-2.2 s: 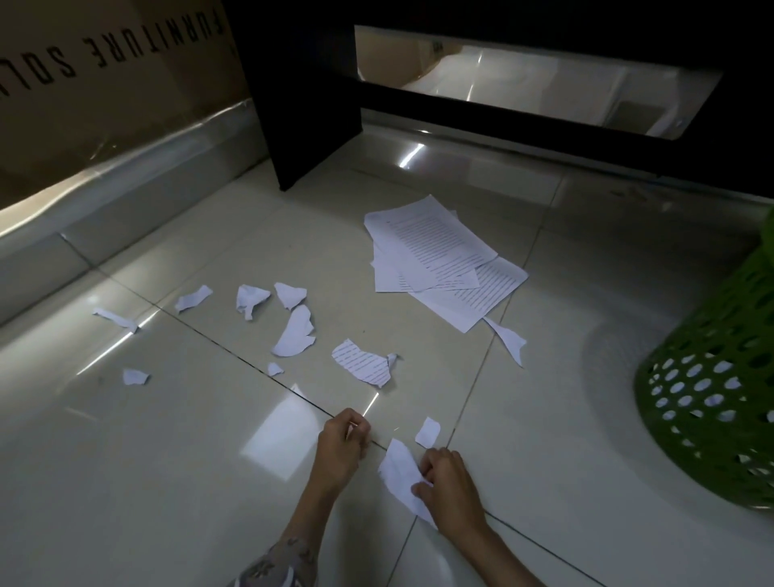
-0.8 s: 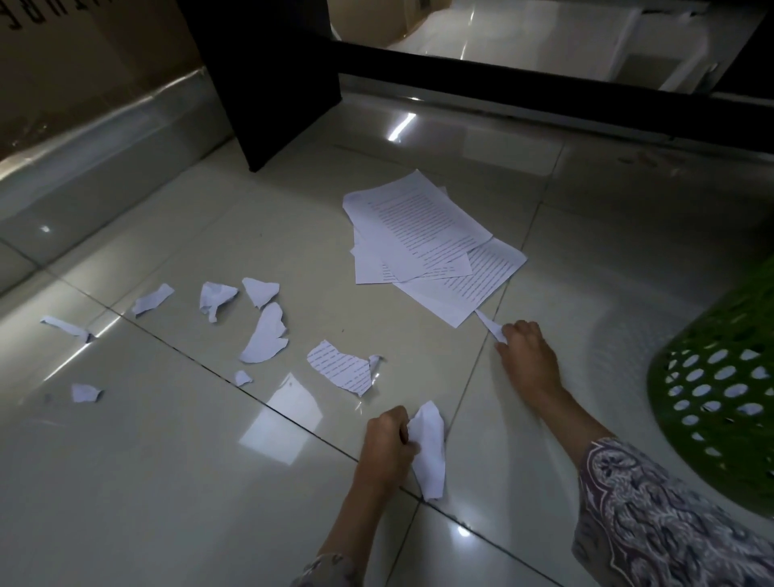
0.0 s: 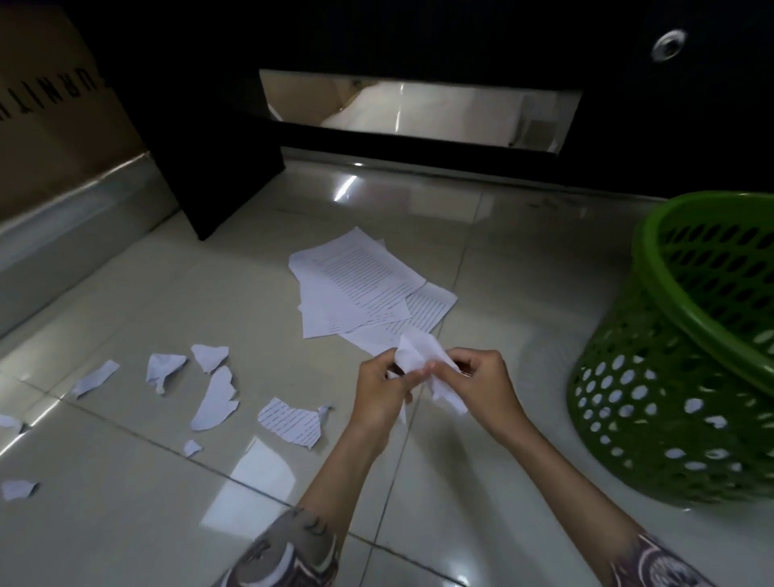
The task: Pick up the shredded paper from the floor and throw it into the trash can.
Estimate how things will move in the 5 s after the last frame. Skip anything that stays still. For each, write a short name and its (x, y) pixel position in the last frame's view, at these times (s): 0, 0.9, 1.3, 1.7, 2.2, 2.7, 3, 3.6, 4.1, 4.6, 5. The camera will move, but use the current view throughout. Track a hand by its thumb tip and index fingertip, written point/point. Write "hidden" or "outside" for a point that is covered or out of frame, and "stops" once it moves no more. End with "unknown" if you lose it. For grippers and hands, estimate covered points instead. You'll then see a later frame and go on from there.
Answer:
long white paper scrap: (400, 393) (745, 324) hidden hidden hidden hidden hidden hidden hidden hidden hidden
pointed white paper scrap: (426, 358) outside hidden hidden hidden hidden hidden hidden hidden hidden hidden
printed paper scrap: (290, 422) (290, 422) (290, 422) (290, 422) (290, 422) (290, 422) (296, 418) (196, 412) (101, 455) (174, 468) (178, 471)
large rounded paper scrap: (215, 401) (215, 401) (215, 401) (215, 401) (215, 401) (215, 401) (215, 401) (215, 401) (220, 405) (248, 398) (246, 397)
tiny folded paper scrap: (323, 411) (323, 411) (323, 411) (323, 411) (323, 411) (327, 402) (327, 394) (256, 361) hidden hidden hidden
left hand: (430, 370)/(424, 372) outside outside (488, 218)/(500, 204) (222, 405)/(217, 403) (279, 408)/(262, 391) (291, 419)/(279, 404) (194, 407)/(193, 397) (110, 445)/(104, 432) (190, 449)/(169, 454) (192, 450)/(183, 445)
right hand: (429, 360)/(440, 382) outside outside (614, 231)/(613, 219) (306, 378)/(301, 380) (318, 404)/(321, 401) (326, 394)/(324, 391) (256, 370)/(254, 366) (219, 380)/(229, 384) (251, 376)/(253, 376) (250, 376)/(251, 375)

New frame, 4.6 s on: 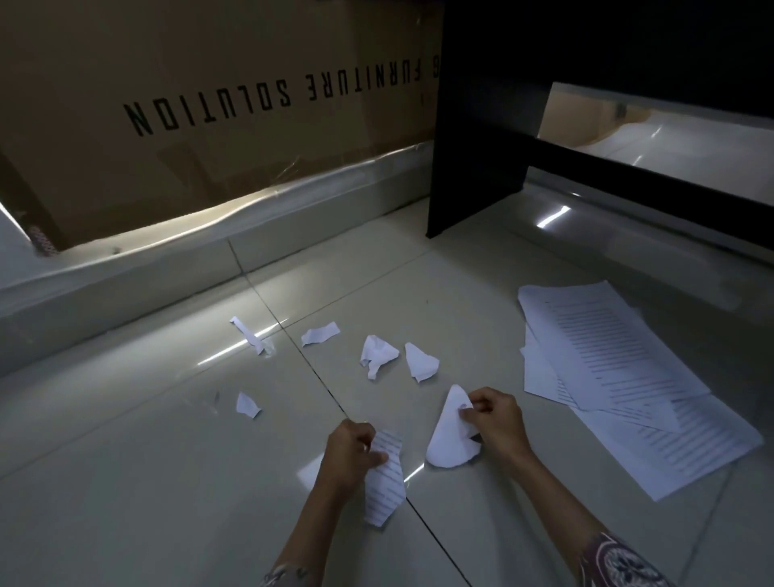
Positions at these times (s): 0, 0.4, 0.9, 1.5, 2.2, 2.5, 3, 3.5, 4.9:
printed paper scrap: (385, 481) (385, 485) (390, 484) (381, 432) (633, 380) outside hidden hidden hidden
large rounded paper scrap: (452, 431) (452, 429) (428, 393) (425, 391) (675, 374) outside hidden hidden hidden
triangular paper scrap: (421, 362) (421, 362) (421, 362) (417, 357) (719, 324) outside hidden hidden hidden
left hand: (385, 456)/(374, 454) (384, 457)/(388, 453) (385, 450)/(395, 454) (373, 416)/(375, 420) (553, 352)/(562, 362) outside unknown
right hand: (463, 408)/(465, 410) (463, 409)/(465, 408) (435, 373)/(439, 379) (429, 375)/(428, 379) (712, 343)/(725, 366) outside unknown

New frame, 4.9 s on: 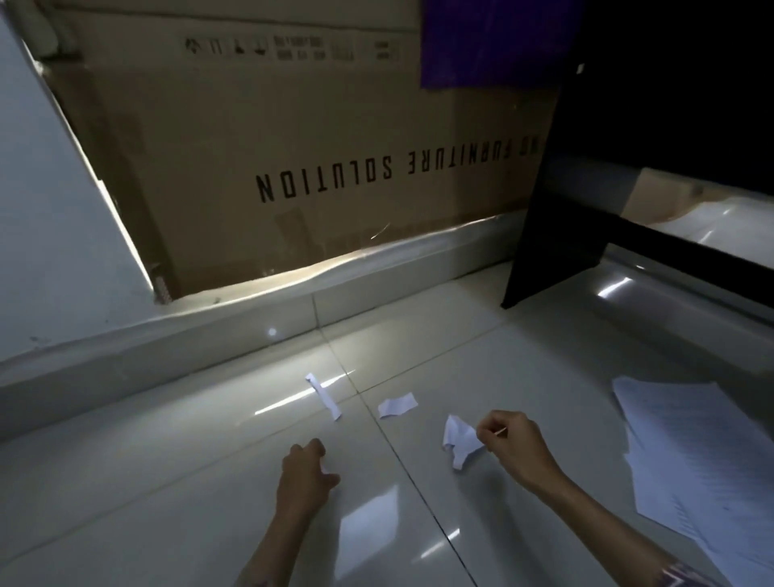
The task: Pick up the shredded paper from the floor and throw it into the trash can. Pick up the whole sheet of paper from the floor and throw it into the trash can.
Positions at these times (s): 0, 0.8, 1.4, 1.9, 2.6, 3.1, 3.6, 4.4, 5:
crumpled paper scrap: (461, 439) (460, 446) (411, 430) (385, 425) (473, 396) outside hidden hidden hidden
short wavy paper scrap: (398, 405) (398, 405) (398, 405) (431, 413) (496, 428) outside hidden hidden hidden
thin paper strip: (323, 396) (324, 400) (334, 408) (271, 412) (388, 372) (679, 367) hidden hidden hidden
left hand: (338, 475)/(326, 456) (329, 412)/(332, 402) (337, 422)/(334, 408) (287, 409)/(282, 412) (396, 379)/(399, 382) (717, 389)/(729, 383) unknown
right hand: (485, 433)/(488, 446) (467, 440)/(465, 430) (422, 419)/(421, 419) (395, 410)/(393, 412) (492, 394)/(494, 400) outside unknown

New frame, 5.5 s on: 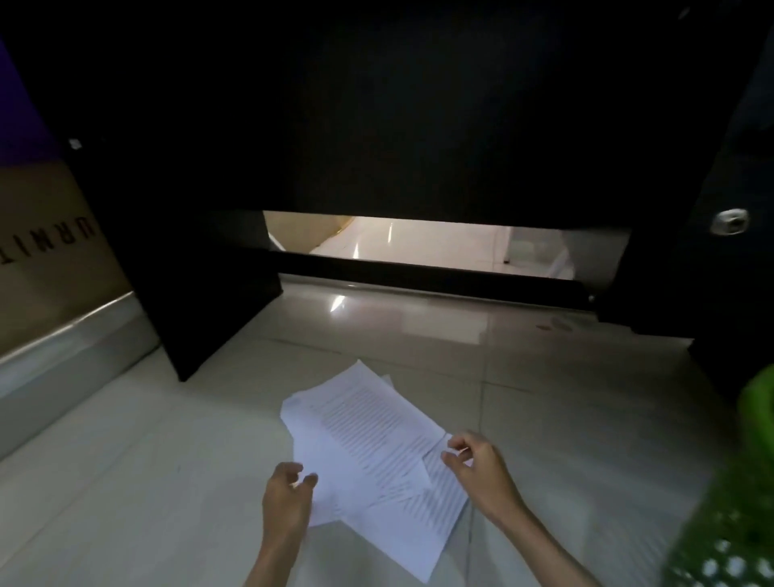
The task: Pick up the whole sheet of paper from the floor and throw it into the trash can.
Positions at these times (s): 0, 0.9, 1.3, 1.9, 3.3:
stack of printed paper sheets: (373, 460) (369, 478) (375, 477) (405, 429) outside
left hand: (314, 479)/(308, 471) (316, 500)/(303, 476) (301, 504)/(297, 492) (338, 449)/(336, 433) outside
right hand: (442, 455)/(445, 450) (419, 433)/(422, 439) (420, 449)/(414, 448) (468, 436)/(463, 416) outside

